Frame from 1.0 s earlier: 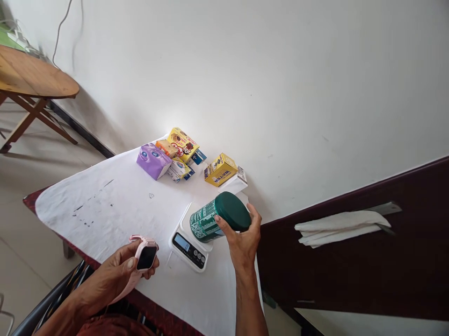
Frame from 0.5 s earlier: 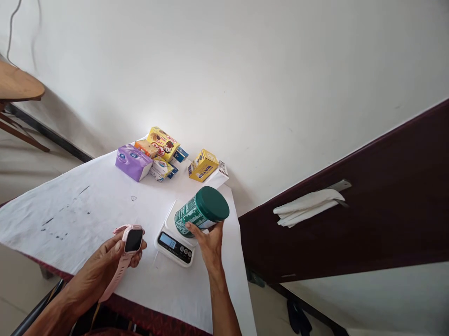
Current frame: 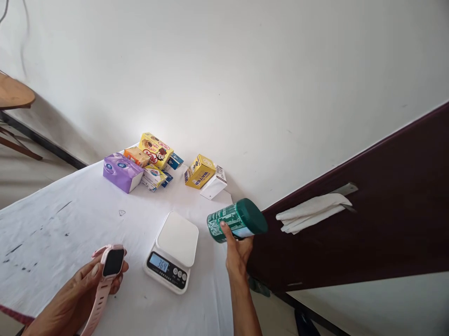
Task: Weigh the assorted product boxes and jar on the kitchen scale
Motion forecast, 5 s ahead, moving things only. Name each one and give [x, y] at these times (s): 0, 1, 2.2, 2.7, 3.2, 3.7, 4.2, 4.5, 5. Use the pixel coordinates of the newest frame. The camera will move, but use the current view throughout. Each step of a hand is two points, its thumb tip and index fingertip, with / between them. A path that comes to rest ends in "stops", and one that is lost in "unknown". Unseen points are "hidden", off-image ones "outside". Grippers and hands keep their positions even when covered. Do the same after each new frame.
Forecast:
green lidded jar: [236, 221] [227, 189] [223, 191] stops
pink smartwatch: [113, 261] [114, 259] [97, 265] stops
purple tissue pack: [122, 172] [122, 172] [119, 180] [180, 232] [180, 232] [190, 192] [181, 191] [187, 190] [187, 190]
yellow and white soap box: [154, 175] [154, 175] [154, 175] [154, 175] [154, 175] [154, 175] [154, 175] [148, 179] [160, 183]
left hand: [106, 262]/[117, 258] [107, 255]/[120, 252] [86, 263]/[109, 254] [86, 271]/[110, 257] [89, 269]/[109, 256] [88, 267]/[111, 255] [91, 265]/[113, 254] [87, 266]/[110, 256] [87, 266]/[111, 256]
right hand: [222, 222]/[238, 219] [216, 189]/[230, 193] [113, 182]/[131, 173] [179, 243]/[193, 228] [180, 246]/[192, 226] [190, 194]/[198, 188] [175, 182]/[186, 172] [145, 182]/[157, 172] [152, 190]/[164, 181]

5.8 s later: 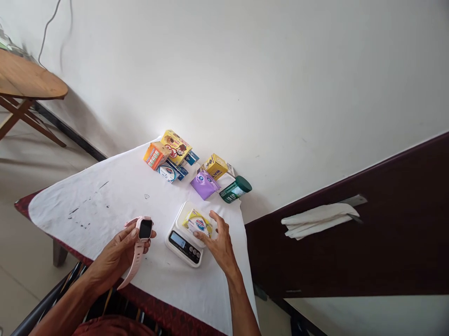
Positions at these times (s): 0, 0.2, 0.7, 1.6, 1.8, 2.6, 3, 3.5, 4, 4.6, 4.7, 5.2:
yellow and white soap box: [200, 224] [199, 225] [217, 211] [213, 197] [216, 200] [216, 200] [216, 200] [216, 200] [216, 200] [216, 200] hidden hidden
blue and white soap box: [167, 173] [167, 173] [167, 173] [167, 173] [167, 173] [163, 174] [190, 203] [195, 221] [223, 210] [221, 199] stops
right hand: [196, 230]/[208, 213] [199, 232]/[208, 217] [215, 217]/[222, 211] [214, 189]/[220, 184] [183, 178]/[187, 172] [163, 178]/[170, 175] [188, 208]/[192, 198] [198, 228]/[205, 210] [221, 215]/[227, 209] [221, 196]/[231, 191] [216, 186]/[224, 181] [152, 157]/[164, 153]

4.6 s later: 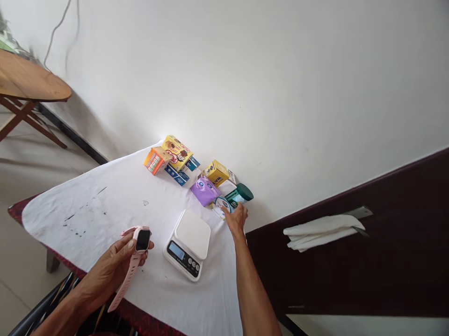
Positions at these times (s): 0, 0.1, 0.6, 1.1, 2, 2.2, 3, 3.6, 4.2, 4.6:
orange packet: [156, 161] [156, 161] [156, 161] [162, 171] [204, 230] [205, 231] [244, 225] [240, 213] [237, 211] [237, 211]
right hand: [223, 204]/[233, 199] [217, 194]/[225, 188] [153, 162]/[165, 158] [160, 174]/[170, 168] [203, 239]/[213, 224] [207, 242]/[220, 222] [240, 224]/[252, 230] [235, 214]/[246, 217] [179, 152]/[194, 147] [176, 154]/[183, 151]

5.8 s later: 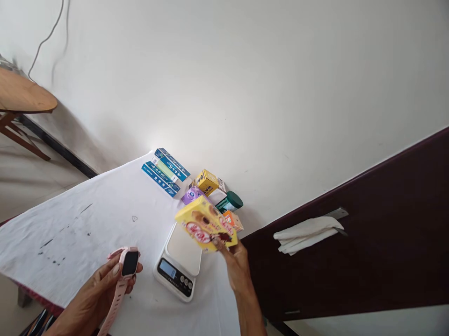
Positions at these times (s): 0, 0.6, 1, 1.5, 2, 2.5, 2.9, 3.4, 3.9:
yellow snack box: [206, 224] [210, 185] stops
blue toothpaste box: [173, 163] [173, 163] [173, 163] [167, 160] [170, 167] [179, 237] [185, 247] [184, 243] [228, 266]
right hand: [215, 237]/[219, 224] [215, 191]/[219, 189] [222, 190]/[237, 187] [169, 165]/[176, 161] [170, 178]/[178, 172] [185, 252]/[191, 237] [201, 248]/[213, 232] [185, 253]/[191, 236] [230, 279]/[239, 273]

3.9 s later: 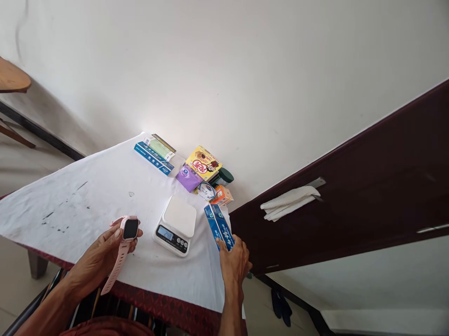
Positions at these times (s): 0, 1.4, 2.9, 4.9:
blue toothpaste box: [154, 158] [149, 160] [180, 213] hidden
left hand: [125, 228]/[135, 224] [115, 222]/[135, 219] [127, 227]/[135, 223] unknown
right hand: [222, 238]/[230, 234] [155, 173]/[161, 166] [183, 224]/[190, 209] [156, 158]/[164, 150]

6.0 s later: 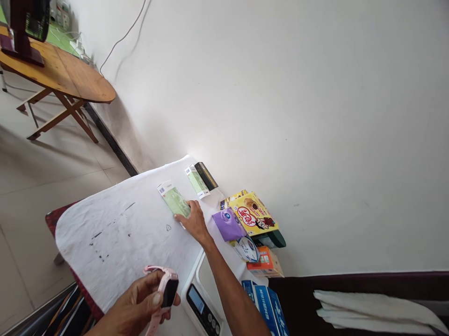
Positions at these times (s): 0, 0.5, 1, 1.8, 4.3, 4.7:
light green box: [175, 202] [201, 226] [223, 291] [284, 320] [292, 331] [292, 331]
light green box: [197, 181] [197, 181] [197, 181] [197, 181] [193, 186] [206, 225]
left hand: [163, 290]/[177, 283] [164, 296]/[174, 285] [168, 302]/[176, 287] [168, 296]/[172, 279] [163, 289]/[175, 284] [161, 297]/[175, 292]
right hand: [179, 215]/[186, 203] [200, 239]/[207, 223] [225, 304]/[234, 279] [273, 328]/[288, 317] [193, 194]/[200, 192] [209, 238]/[214, 231]

